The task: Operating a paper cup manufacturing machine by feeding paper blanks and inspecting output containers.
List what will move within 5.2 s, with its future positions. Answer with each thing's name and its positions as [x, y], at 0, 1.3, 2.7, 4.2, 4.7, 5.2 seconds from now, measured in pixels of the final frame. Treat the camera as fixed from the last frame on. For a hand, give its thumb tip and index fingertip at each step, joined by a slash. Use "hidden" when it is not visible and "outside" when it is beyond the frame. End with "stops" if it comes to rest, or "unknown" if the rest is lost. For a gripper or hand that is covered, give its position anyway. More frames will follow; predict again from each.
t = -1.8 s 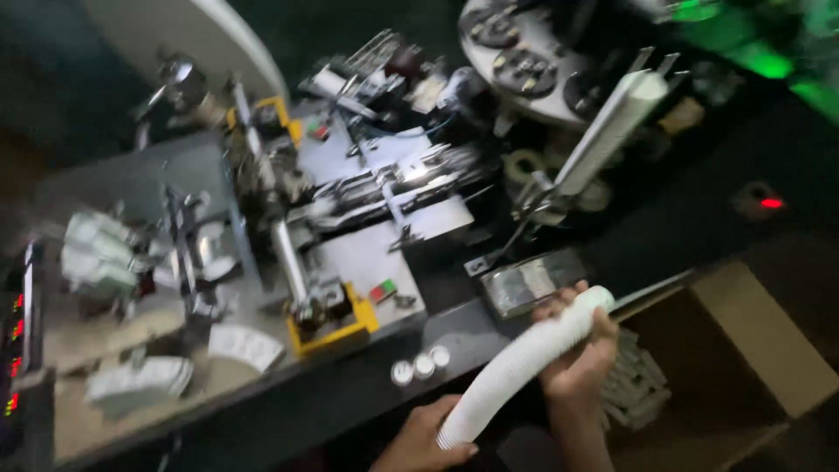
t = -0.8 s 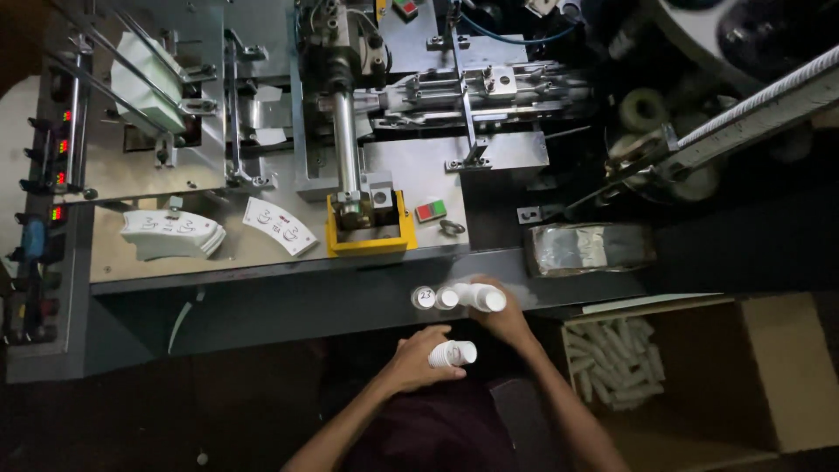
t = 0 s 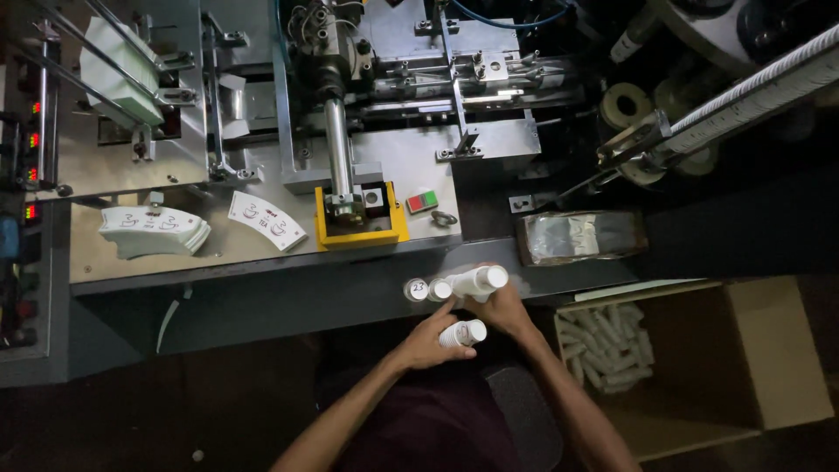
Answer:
tall stack of white paper cups: [480, 279] [483, 300] stops
stack of white paper cups: hidden [486, 294] [499, 293] [517, 292] [513, 292] [507, 303]
short stack of white paper cups: [461, 334] [472, 337] hidden [520, 336] [500, 347] [474, 325]
left hand: [470, 356]/[461, 339] [467, 356]/[459, 332] [439, 382]/[448, 344] [506, 355]/[506, 323] [479, 365]/[477, 339] [469, 346]/[461, 312]
right hand: [466, 298]/[477, 269] [482, 303]/[492, 280] [499, 313]/[514, 277] [502, 344]/[511, 318] [499, 299]/[513, 277] [510, 325]/[517, 307]

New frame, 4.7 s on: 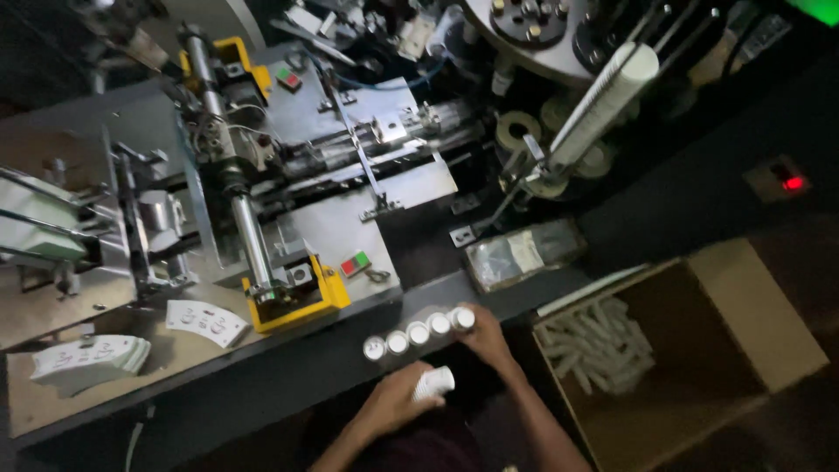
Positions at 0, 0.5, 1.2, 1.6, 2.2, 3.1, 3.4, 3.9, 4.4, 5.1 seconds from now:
short stack of white paper cups: [434, 383] [408, 368] [434, 275] [401, 287] stops
thick stack of printed paper blanks: [89, 361] [89, 361] [89, 361] [89, 361] [89, 361] [89, 361] [124, 363] [148, 356] [32, 382] [99, 363]
thin stack of printed paper blanks: [206, 321] [206, 321] [206, 321] [206, 321] [231, 318] [186, 333] [186, 333] [217, 328] [140, 346] [140, 346]
left hand: [439, 401]/[433, 375] [427, 384]/[414, 352] [332, 427]/[301, 390] [247, 428]/[238, 405] [127, 405]/[121, 377] [65, 362]/[75, 335] [107, 388]/[88, 343] [119, 375]/[113, 343] [76, 403]/[80, 334] [75, 380]/[44, 335]
right hand: [455, 328]/[463, 303] [469, 351]/[475, 330] [445, 285]/[441, 253] [365, 371]/[358, 353] [241, 342]/[249, 331] [107, 376]/[116, 357] [146, 376]/[148, 363] [244, 345]/[249, 330] [113, 397]/[100, 356] [125, 379]/[122, 361]

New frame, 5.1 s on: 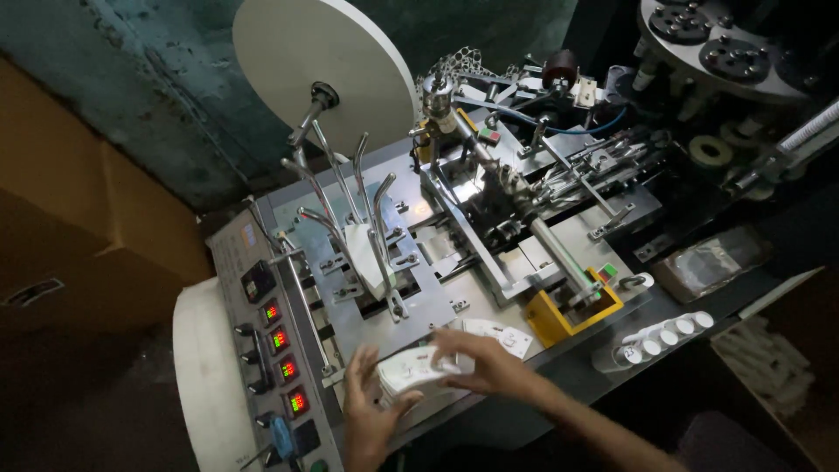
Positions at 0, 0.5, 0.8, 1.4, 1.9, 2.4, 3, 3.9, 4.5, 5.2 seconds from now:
thick stack of printed paper blanks: [419, 371] [419, 371] [423, 368] [428, 374] [423, 368] [433, 369] [433, 369] [416, 411] [430, 386] [442, 378]
thin stack of printed paper blanks: [498, 337] [489, 334] [497, 323] [497, 331] [497, 331] [482, 337] [417, 343] hidden hidden hidden
left hand: [413, 386]/[371, 349] [410, 397]/[383, 355] [422, 375]/[393, 343] [432, 361]/[422, 346] [404, 397]/[386, 359] [448, 377]/[423, 334] [424, 346]/[414, 331] [424, 426]/[392, 376] [403, 375]/[398, 363] [417, 419]/[353, 303]
right hand: [443, 384]/[440, 366] [500, 354]/[499, 336] [513, 350]/[513, 327] [454, 374]/[454, 359] [459, 372]/[454, 355] [503, 363]/[497, 324] [449, 357]/[451, 343] [436, 422]/[417, 381] [443, 388]/[431, 352] [440, 396]/[448, 357]

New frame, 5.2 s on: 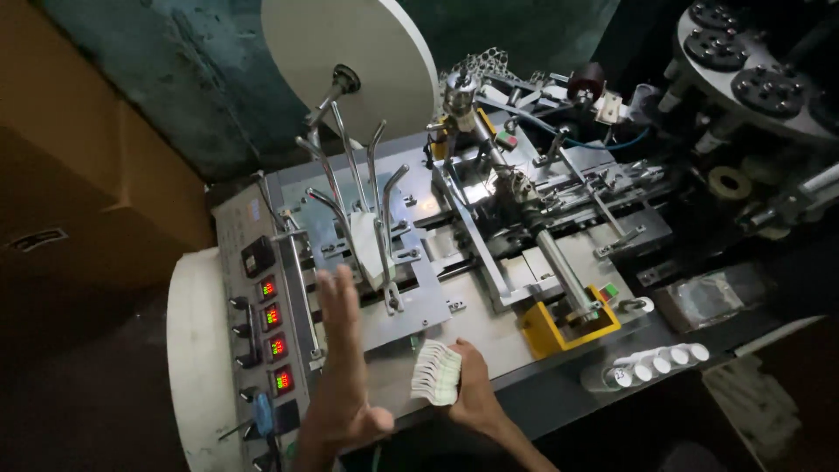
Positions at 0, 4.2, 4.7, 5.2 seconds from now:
thick stack of printed paper blanks: [437, 372] [464, 342] [448, 365] [430, 390]
left hand: [413, 408]/[364, 286] [460, 332]/[465, 310] unknown

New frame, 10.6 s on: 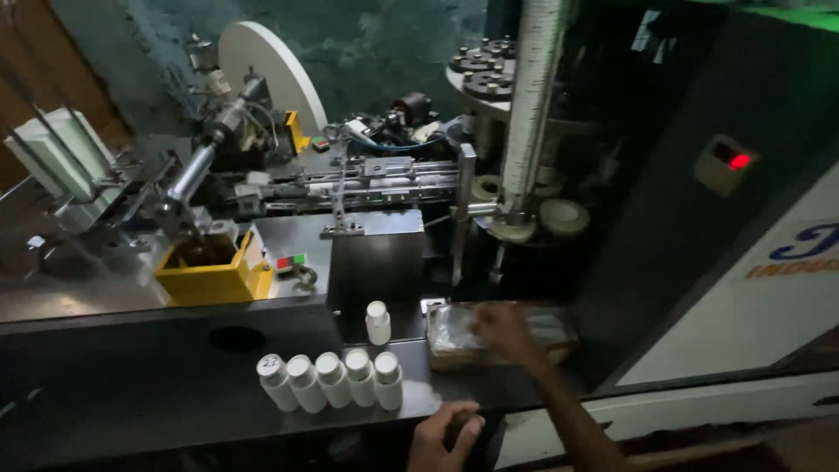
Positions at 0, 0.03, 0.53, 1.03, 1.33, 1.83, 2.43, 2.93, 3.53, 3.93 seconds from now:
stack of white paper cups: [388, 380] [388, 380] [388, 380] [388, 380] [388, 380] [388, 380] [414, 406] [457, 455] hidden hidden
clear plastic sleeve: [465, 325] [463, 326] [474, 341] [430, 438] outside [402, 388] [426, 402] [463, 460] hidden hidden
clear plastic sleeve: hidden hidden hidden hidden hidden hidden hidden [487, 326] [468, 326] [459, 326]
left hand: [474, 422]/[472, 407] [479, 425]/[477, 409] [467, 345]/[448, 334] [412, 418]/[405, 437] [423, 447]/[416, 456] [379, 380]/[381, 381] [369, 398]/[390, 394] [445, 455]/[446, 443] [452, 443]/[455, 430] [454, 325]/[447, 324]
right hand: [475, 322]/[480, 316] [475, 326]/[479, 319] [487, 344]/[488, 334] [467, 416]/[457, 406] [434, 471]/[436, 468] [407, 355]/[399, 359] [415, 411]/[413, 394] [442, 462]/[446, 432] [484, 339]/[486, 339] [474, 330]/[471, 320]

